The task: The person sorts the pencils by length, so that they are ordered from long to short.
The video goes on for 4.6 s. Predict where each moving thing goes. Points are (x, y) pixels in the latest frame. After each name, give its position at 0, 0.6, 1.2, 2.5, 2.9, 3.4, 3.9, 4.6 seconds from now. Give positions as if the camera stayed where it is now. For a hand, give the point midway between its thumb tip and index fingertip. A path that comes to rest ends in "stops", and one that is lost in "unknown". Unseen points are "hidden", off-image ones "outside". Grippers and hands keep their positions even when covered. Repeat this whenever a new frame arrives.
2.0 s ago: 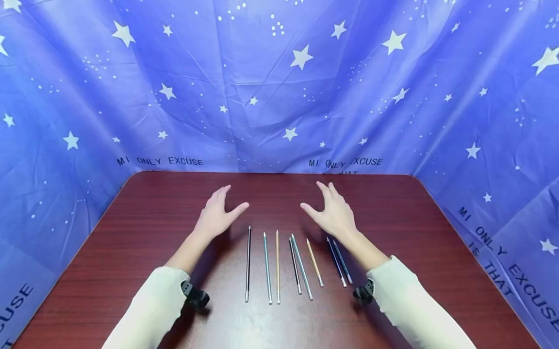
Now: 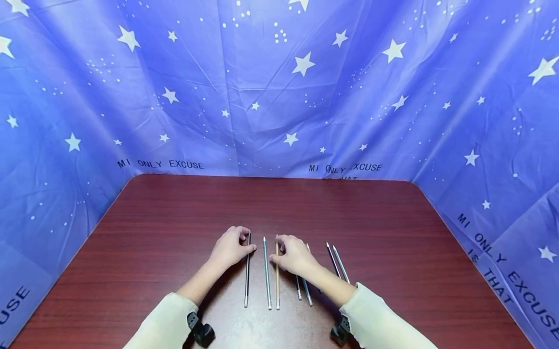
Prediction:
long black pencil: (247, 269) (247, 268) (244, 267) (247, 264) (245, 263) (246, 257) (250, 253) (254, 250)
long tan pencil: (278, 271) (278, 271) (277, 270) (280, 262) (280, 261) (278, 258) (276, 251) (274, 251)
left hand: (256, 240) (255, 240) (253, 240) (253, 236) (253, 240) (252, 233) (257, 226) (259, 222)
right hand: (276, 249) (277, 248) (276, 247) (280, 245) (280, 245) (277, 240) (277, 232) (274, 231)

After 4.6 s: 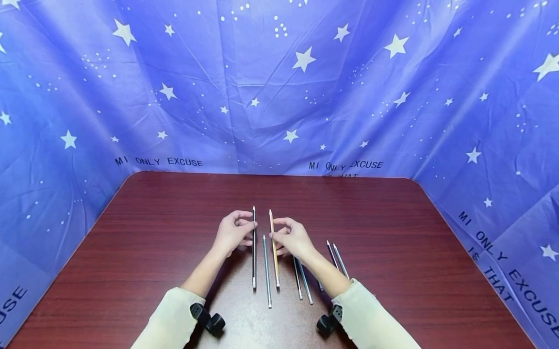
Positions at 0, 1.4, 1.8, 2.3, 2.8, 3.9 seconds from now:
long black pencil: (254, 248) (244, 206) (242, 207) (242, 214) stops
long tan pencil: (274, 249) (279, 248) (280, 248) (281, 248) (282, 242) (266, 210)
left hand: (258, 221) (247, 184) (245, 189) (245, 196) stops
right hand: (274, 230) (279, 229) (280, 229) (281, 229) (283, 224) (268, 194)

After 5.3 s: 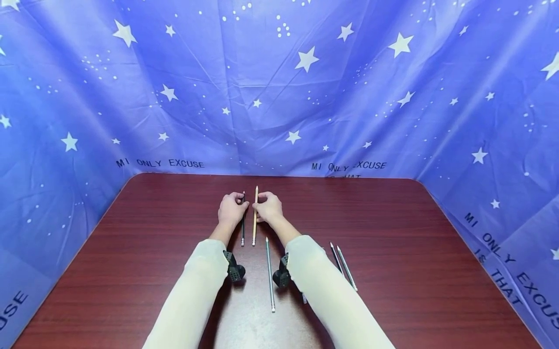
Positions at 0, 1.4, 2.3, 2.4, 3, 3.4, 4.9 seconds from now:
left hand: (248, 200) (248, 200) (248, 196) (249, 195) (253, 195) (258, 204) (264, 241)
right hand: (258, 201) (256, 205) (260, 198) (261, 197) (268, 200) (272, 205) (298, 235)

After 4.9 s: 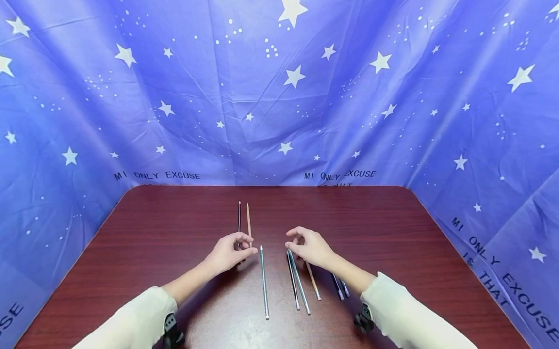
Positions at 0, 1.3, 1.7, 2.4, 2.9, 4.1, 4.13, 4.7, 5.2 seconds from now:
teal pencil: (264, 282) (264, 282) (265, 282) (255, 280) (254, 281) (262, 270) (261, 270) (262, 268) (264, 252)
teal pencil: (299, 279) (299, 279) (299, 279) (298, 279) (300, 277) (296, 265) stops
left hand: (258, 249) (268, 264) (269, 263) (263, 261) (261, 261) (263, 247) (263, 247) (264, 245) (264, 229)
right hand: (290, 242) (294, 257) (294, 258) (293, 260) (294, 259) (295, 247) stops

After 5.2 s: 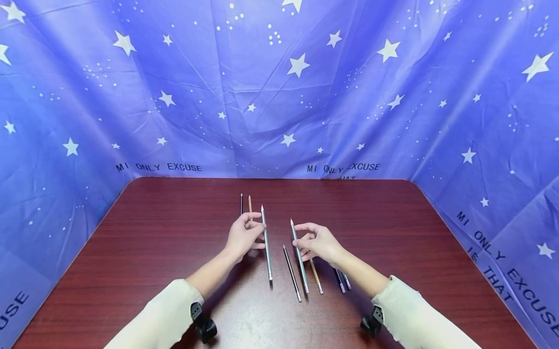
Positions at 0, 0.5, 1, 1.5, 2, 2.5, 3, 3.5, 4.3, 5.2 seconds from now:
teal pencil: (266, 244) (264, 222) stops
teal pencil: (299, 257) (301, 256) (301, 256) (302, 256) (303, 256) (303, 256) (304, 256) (304, 249) (292, 223) (280, 216)
left hand: (267, 222) (265, 203) (266, 202) stops
right hand: (298, 238) (300, 237) (300, 238) (301, 238) (302, 239) (303, 239) (303, 237) (304, 230) (291, 207) (280, 201)

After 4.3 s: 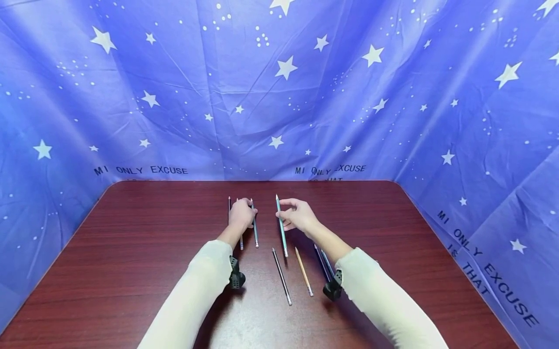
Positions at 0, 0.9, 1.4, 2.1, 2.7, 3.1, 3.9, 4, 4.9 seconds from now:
teal pencil: (281, 226) (269, 218) (266, 217) (267, 219) stops
right hand: (280, 210) (269, 203) (267, 203) (267, 205) (266, 209) (265, 210) (266, 210) (266, 209) (271, 205)

